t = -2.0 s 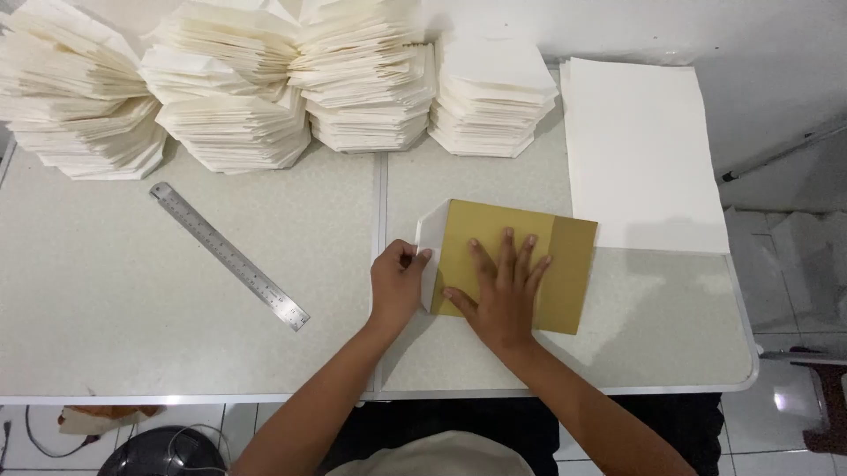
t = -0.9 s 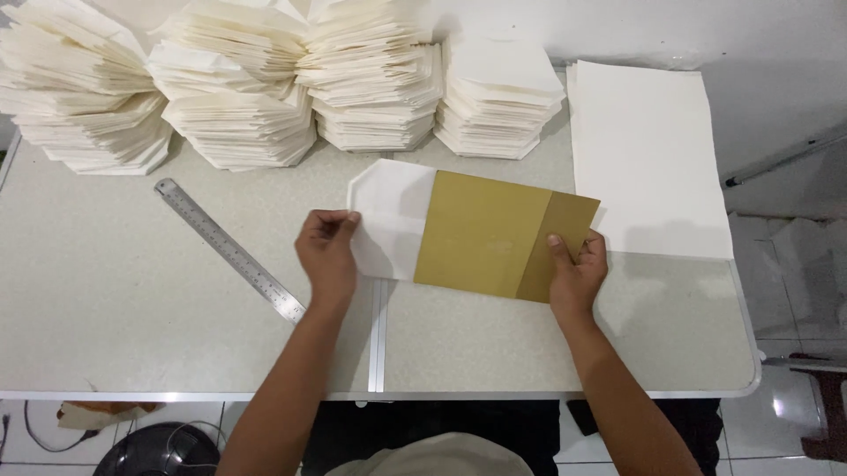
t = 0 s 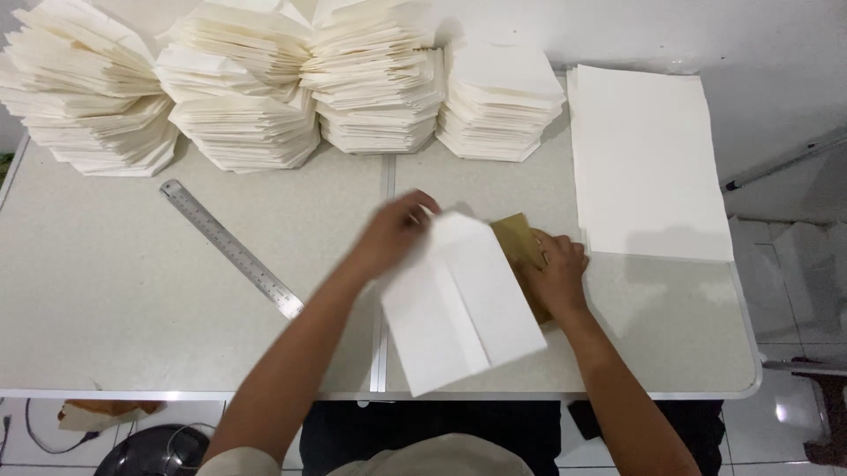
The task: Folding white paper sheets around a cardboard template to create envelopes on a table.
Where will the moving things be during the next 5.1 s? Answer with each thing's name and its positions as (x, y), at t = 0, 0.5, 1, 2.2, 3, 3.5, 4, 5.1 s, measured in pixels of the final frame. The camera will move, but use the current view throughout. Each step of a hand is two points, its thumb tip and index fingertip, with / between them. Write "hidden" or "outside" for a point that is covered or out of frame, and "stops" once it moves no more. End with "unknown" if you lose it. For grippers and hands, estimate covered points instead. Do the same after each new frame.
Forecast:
mustard-yellow cardboard template: (519, 258) (507, 239) (507, 239) (507, 239) (507, 239) (507, 239) (507, 239) (468, 241)
folded white paper envelope: (457, 301) (460, 325) stops
left hand: (418, 229)/(437, 211) (468, 255)/(480, 238) (459, 239)/(453, 215) (457, 250)/(421, 202) (455, 256)/(426, 212) (453, 255)/(425, 213) (452, 256)/(426, 213) (448, 248)/(440, 212)
right hand: (519, 256)/(532, 231) (461, 298)/(468, 261) (457, 289)/(483, 245) (465, 290)/(493, 263) (470, 292)/(472, 301) (475, 305)/(478, 317) (481, 319)/(477, 294) (460, 290)/(488, 247)

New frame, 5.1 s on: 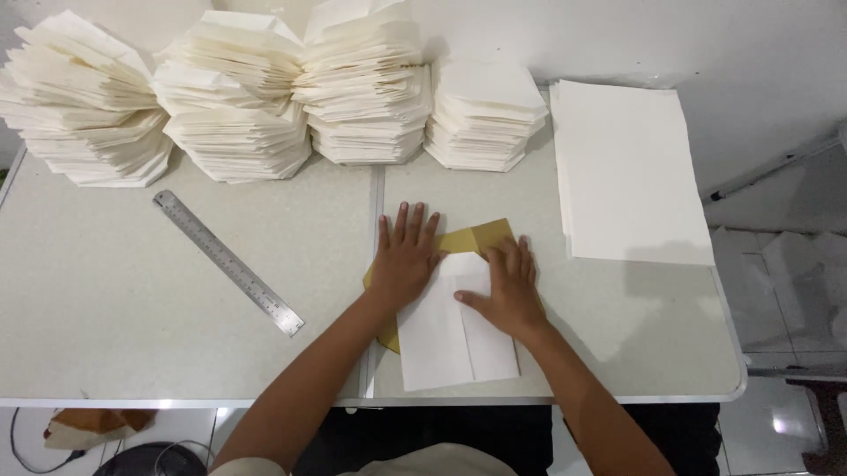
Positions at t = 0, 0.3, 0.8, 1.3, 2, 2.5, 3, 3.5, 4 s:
mustard-yellow cardboard template: (463, 243) (462, 224) (454, 223) (454, 223) (454, 223) (454, 223) (457, 264) stops
folded white paper envelope: (454, 321) (447, 297) (447, 298) (447, 301) (447, 293) (453, 264) (488, 50) (491, 82) (483, 78)
left hand: (444, 251)/(436, 216) (442, 229)/(430, 211) (447, 255)/(441, 227) (442, 261)/(428, 232) (440, 246)/(435, 239) (426, 227)/(432, 219) (429, 241)/(427, 193) (443, 250)/(438, 219) (440, 250)/(436, 219)
right hand: (457, 292)/(484, 250) (455, 274)/(479, 234) (456, 275)/(470, 237) (455, 276)/(462, 238) (456, 242)/(466, 243) (482, 224)/(477, 224) (572, 22)/(560, 7) (522, 110)/(510, 95) (506, 108)/(498, 98)

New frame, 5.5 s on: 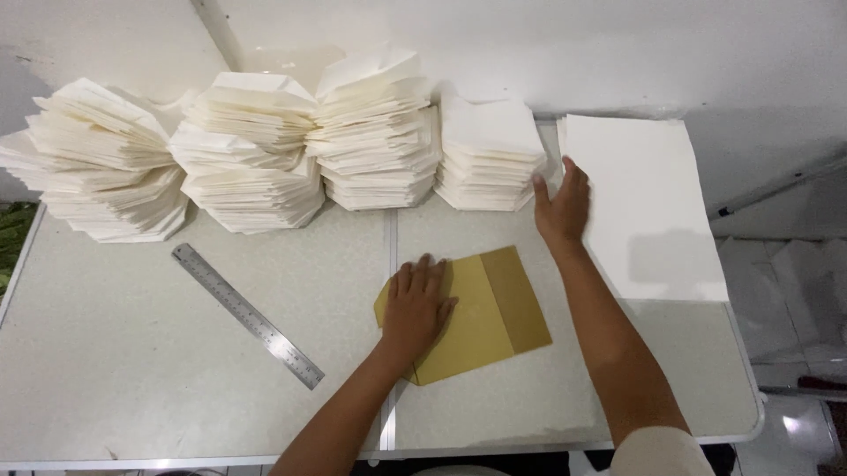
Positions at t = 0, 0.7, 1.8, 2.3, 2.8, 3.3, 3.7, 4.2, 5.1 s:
mustard-yellow cardboard template: (466, 315) (475, 320) (479, 345) stops
white paper sheet: (643, 206) (643, 206) (643, 206) (643, 206) (652, 208) (662, 217) (555, 326) (527, 333) (434, 351)
left hand: (449, 298)/(444, 265) (437, 318)/(432, 282) (435, 319)/(431, 283) (434, 320)/(431, 284) (435, 320)/(432, 283) (440, 323)/(431, 288) (509, 314)/(495, 329) (502, 329)/(494, 331) (354, 291)/(366, 267)
right hand: (535, 177)/(555, 170) (583, 225)/(600, 224) (582, 220)/(599, 225) (590, 217)/(601, 230) (587, 218)/(588, 223) (609, 211)/(607, 218) (506, 295)/(503, 305) (485, 308)/(495, 331) (516, 269)/(531, 239)

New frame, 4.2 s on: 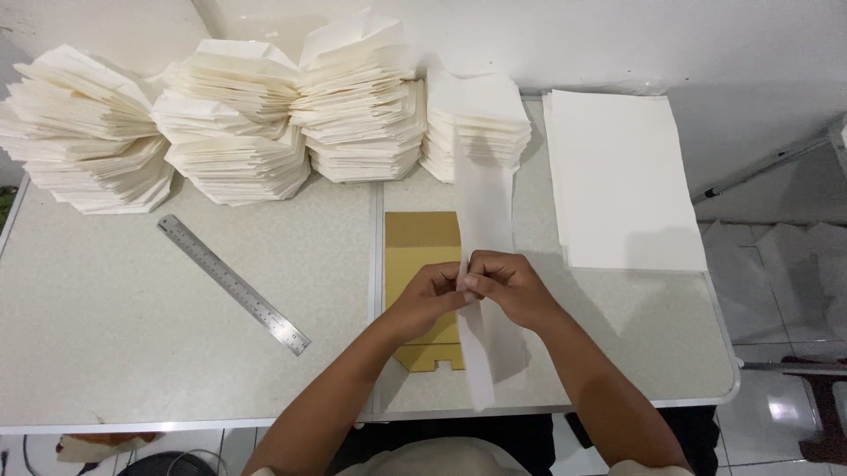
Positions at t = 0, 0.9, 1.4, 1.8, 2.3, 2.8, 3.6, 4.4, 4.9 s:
mustard-yellow cardboard template: (418, 271) (418, 271) (418, 271) (418, 271) (418, 271) (418, 271) (464, 361) (469, 219) (467, 216)
white paper sheet: (487, 271) (412, 309) (400, 299) (401, 300) (399, 299) (375, 296) (393, 295) (446, 295) (446, 294)
left hand: (481, 295)/(473, 298) (338, 267)/(350, 244) (425, 293)/(411, 250) (425, 292)/(408, 248) (425, 293)/(406, 248) (399, 279)/(374, 243) (406, 283)/(392, 247) (459, 292)/(449, 250) (455, 286)/(436, 247)
right hand: (465, 276)/(476, 299) (498, 242)/(513, 213) (499, 261)/(510, 233) (496, 260)/(504, 232) (494, 251)/(508, 227) (500, 284)/(510, 257) (494, 244)/(497, 248) (535, 227)/(534, 231) (534, 231)/(536, 232)

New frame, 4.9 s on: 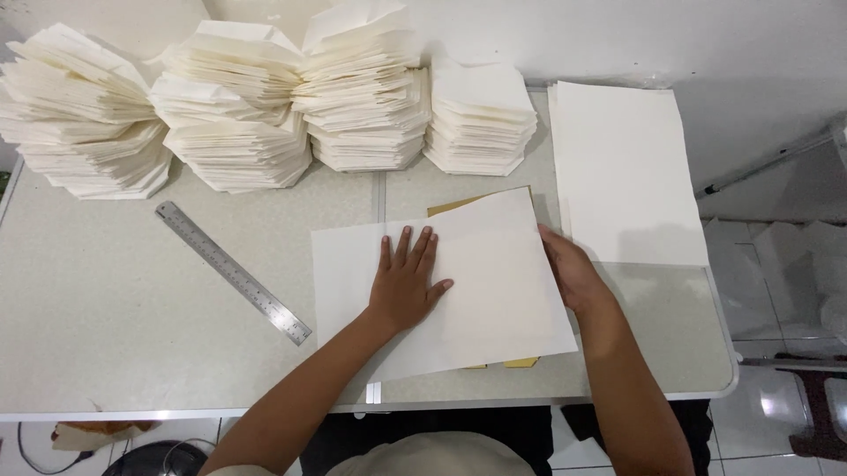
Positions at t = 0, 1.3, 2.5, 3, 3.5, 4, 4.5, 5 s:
mustard-yellow cardboard template: (470, 202) (463, 265) (448, 264) stops
white paper sheet: (443, 286) (430, 358) (444, 352) stops
left hand: (452, 278)/(434, 238) (432, 291)/(442, 248) (415, 335)/(395, 245) (416, 329)/(398, 246) (414, 328)/(399, 247) (415, 328)/(398, 246) (417, 327)/(396, 246) (410, 330)/(395, 248)
right hand: (534, 224)/(536, 225) (500, 228)/(500, 228) (468, 334)/(487, 256) (473, 303)/(490, 253) (509, 294)/(498, 254) (508, 285)/(495, 257) (506, 284)/(493, 260) (506, 294)/(493, 266)

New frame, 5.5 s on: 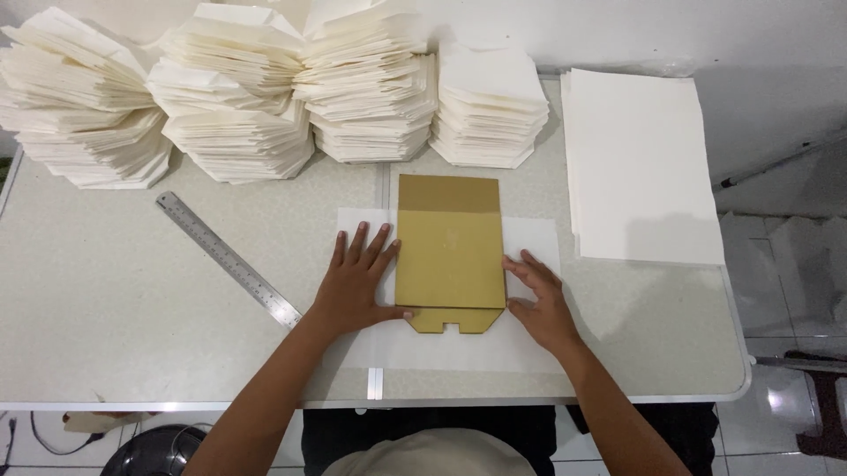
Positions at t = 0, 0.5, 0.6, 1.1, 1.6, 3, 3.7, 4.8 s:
left hand: (416, 316)/(399, 243) (415, 316)/(395, 239) (415, 317)/(395, 239) (415, 319)/(397, 239) (415, 317)/(397, 240) (411, 319)/(396, 240) (408, 318)/(398, 241) (391, 272)/(356, 201)
right hand: (509, 299)/(503, 261) (506, 292)/(495, 265) (507, 289)/(497, 260) (500, 200)/(503, 215) (498, 198)/(501, 198) (500, 275)/(497, 264) (497, 278)/(498, 265) (492, 281)/(496, 263)

